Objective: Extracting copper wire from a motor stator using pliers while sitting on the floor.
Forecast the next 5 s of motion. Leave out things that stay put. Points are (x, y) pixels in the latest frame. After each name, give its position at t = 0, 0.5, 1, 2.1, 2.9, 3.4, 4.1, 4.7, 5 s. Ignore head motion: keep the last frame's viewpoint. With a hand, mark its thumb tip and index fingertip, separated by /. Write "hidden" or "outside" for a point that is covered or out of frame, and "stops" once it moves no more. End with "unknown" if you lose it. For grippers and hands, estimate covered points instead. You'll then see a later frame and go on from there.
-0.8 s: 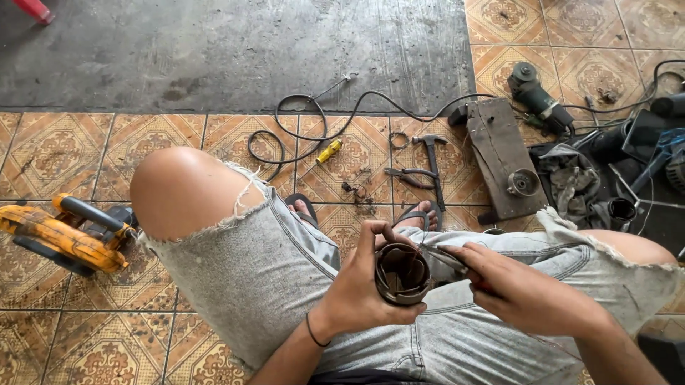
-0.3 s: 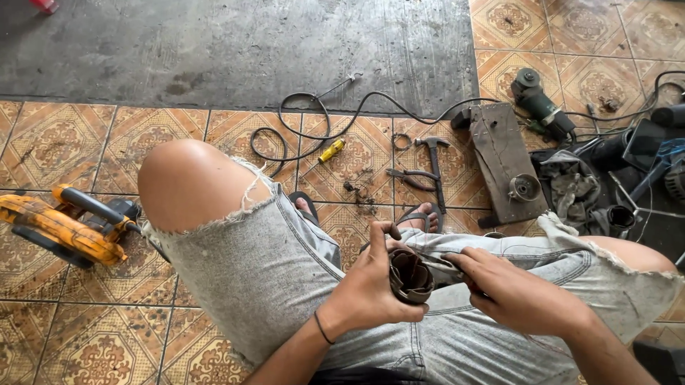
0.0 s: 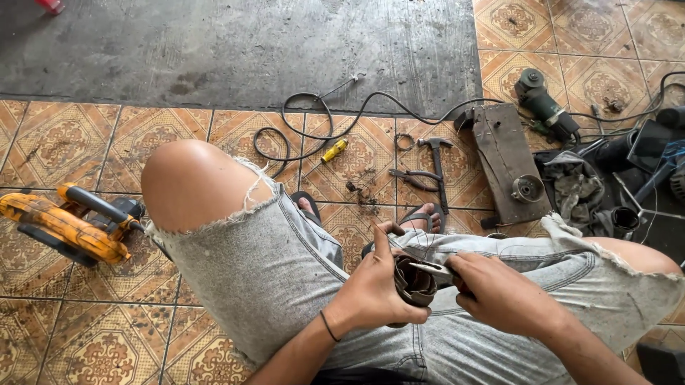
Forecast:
cylindrical metal motor stator: (413, 282) (411, 285) (411, 290) (407, 276) (357, 233) (355, 232) (423, 300) (366, 247) (363, 244)
orange-handled pliers: (449, 276) (460, 269) (527, 195) (454, 285) (439, 314) (399, 293) (392, 305) (386, 313) (385, 315)
thin copper wire: hidden hidden (539, 306) (522, 306) stops
left hand: (431, 315)/(374, 216) (423, 319)/(403, 233) (417, 327)/(418, 245) (420, 310)/(412, 238) (355, 222)/(346, 199) (343, 211)/(363, 203) (447, 336)/(426, 304) (359, 234)/(347, 207) (358, 231)/(351, 207)
right hand: (464, 297)/(459, 286) (465, 291)/(477, 287) (518, 218)/(520, 223) (460, 308)/(448, 275) (446, 344)/(417, 294) (395, 282)/(380, 284) (402, 322)/(394, 295) (371, 328)/(398, 334) (374, 338)/(381, 334)

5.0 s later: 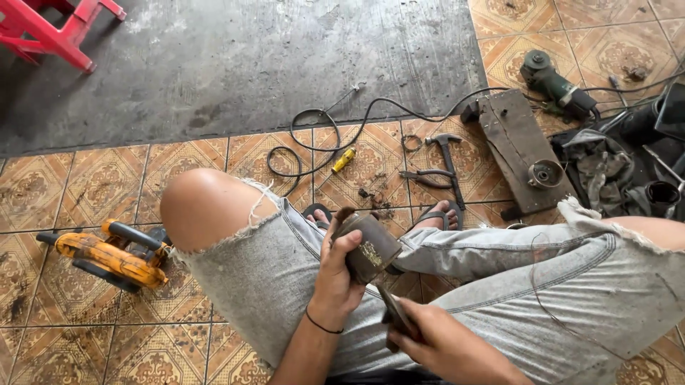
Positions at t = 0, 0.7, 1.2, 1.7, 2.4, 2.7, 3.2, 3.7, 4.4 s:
cylindrical metal motor stator: (366, 246) (401, 274) (416, 289) (384, 263) (367, 247) (346, 234) (352, 237) (361, 249) (364, 218)
orange-handled pliers: (397, 313) (459, 270) (540, 143) (530, 232) (612, 261) (467, 273) (395, 296) (399, 299) (456, 316)
thin copper wire: (537, 294) (537, 294) (473, 187) (555, 300) (589, 310) (566, 294) stops
left hand: (358, 234)/(352, 212) (425, 306)/(393, 234) (430, 326)/(413, 239) (412, 281)/(393, 236) (400, 264)/(371, 224) (336, 218)/(337, 208) (337, 220)/(353, 208) (355, 241)/(349, 229) (385, 213)/(346, 177)
right hand: (388, 337)/(394, 332) (460, 289)/(449, 254) (518, 161)/(523, 153) (521, 251)/(531, 255) (604, 288)/(585, 247) (459, 297)/(456, 284) (380, 291)/(380, 291) (377, 279)/(381, 279) (434, 317)/(450, 331)

